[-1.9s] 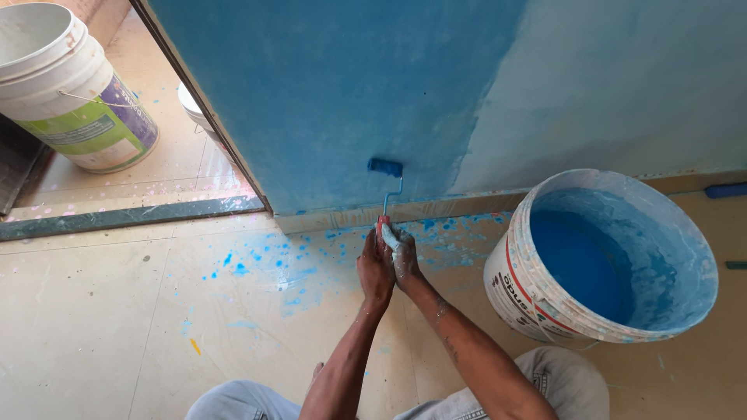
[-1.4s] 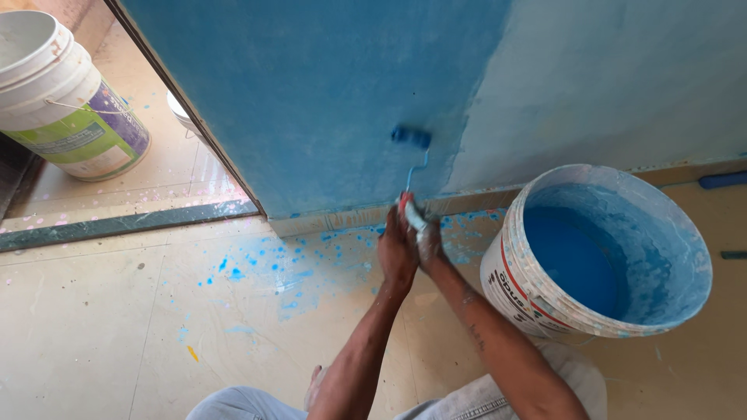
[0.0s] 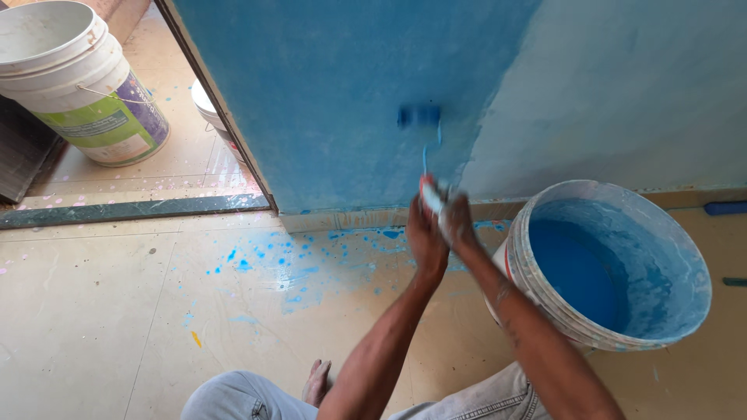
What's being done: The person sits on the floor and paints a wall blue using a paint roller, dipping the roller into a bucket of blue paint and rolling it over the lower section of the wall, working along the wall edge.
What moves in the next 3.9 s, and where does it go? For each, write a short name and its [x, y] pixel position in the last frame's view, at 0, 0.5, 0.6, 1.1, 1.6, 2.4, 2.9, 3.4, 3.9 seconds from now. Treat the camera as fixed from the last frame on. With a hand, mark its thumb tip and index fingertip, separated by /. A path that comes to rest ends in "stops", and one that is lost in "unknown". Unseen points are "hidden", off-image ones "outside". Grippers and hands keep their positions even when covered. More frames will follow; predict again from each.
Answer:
small blue paint roller with red handle: [426, 145] [401, 47] [401, 101] [445, 61] [362, 168] [350, 154] [291, 151] [312, 24] [312, 115]
left hand: [439, 204]/[424, 184] [438, 136]/[424, 122] [428, 175]/[412, 158] [412, 147]/[397, 119] [370, 216]/[358, 198] [362, 205]/[348, 189] [293, 204]/[281, 180] [295, 99]/[283, 70] [290, 178]/[278, 148]
right hand: [427, 183]/[426, 193] [418, 115]/[416, 131] [410, 153]/[409, 168] [425, 123]/[408, 119] [363, 200]/[362, 210] [349, 191]/[349, 200] [284, 187]/[282, 198] [306, 82]/[286, 77] [292, 157]/[281, 152]

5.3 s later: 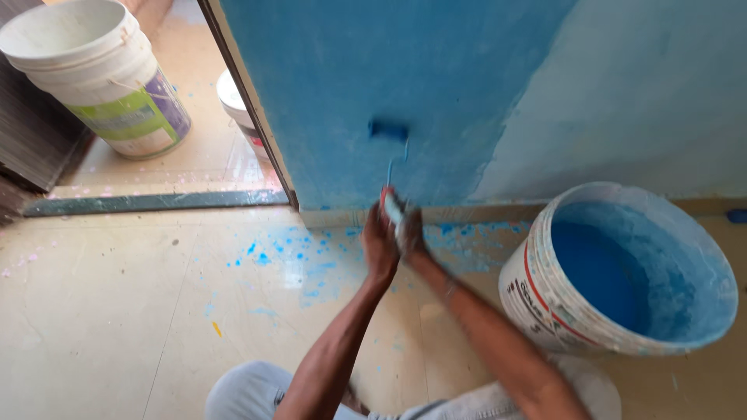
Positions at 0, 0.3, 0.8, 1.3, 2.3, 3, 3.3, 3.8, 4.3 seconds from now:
small blue paint roller with red handle: [392, 159] [468, 60] [402, 141] outside [473, 98] [497, 55] [450, 154] outside [430, 163]
left hand: [391, 209]/[378, 187] [423, 120]/[414, 98] [397, 201]/[383, 180] [509, 27]/[487, 3] [453, 165]/[435, 142] [490, 143]/[471, 118] [451, 208]/[435, 189] outside [426, 210]/[407, 190]
right hand: [389, 193]/[384, 194] [415, 115]/[393, 120] [398, 181]/[389, 183] outside/[513, 2] [460, 144]/[444, 145] [506, 107]/[484, 112] [457, 185]/[444, 183] outside/[573, 0] [427, 190]/[418, 192]

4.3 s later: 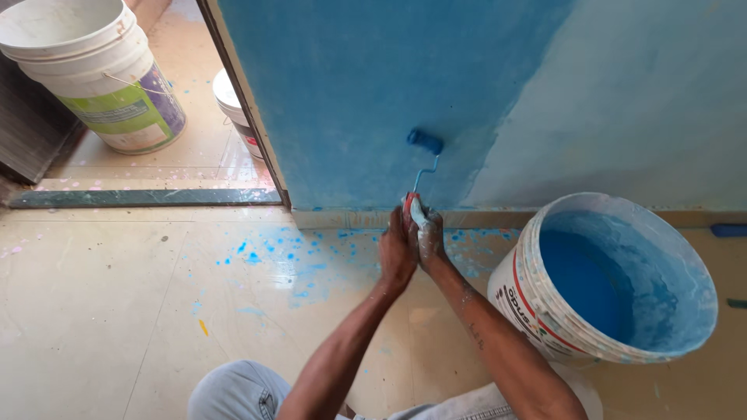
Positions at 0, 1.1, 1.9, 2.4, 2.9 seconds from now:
small blue paint roller with red handle: [423, 170] outside outside outside outside
left hand: [417, 217]/[399, 196] [455, 16]/[438, 19] outside outside unknown
right hand: [419, 196]/[410, 198] [391, 50]/[406, 69] outside outside outside

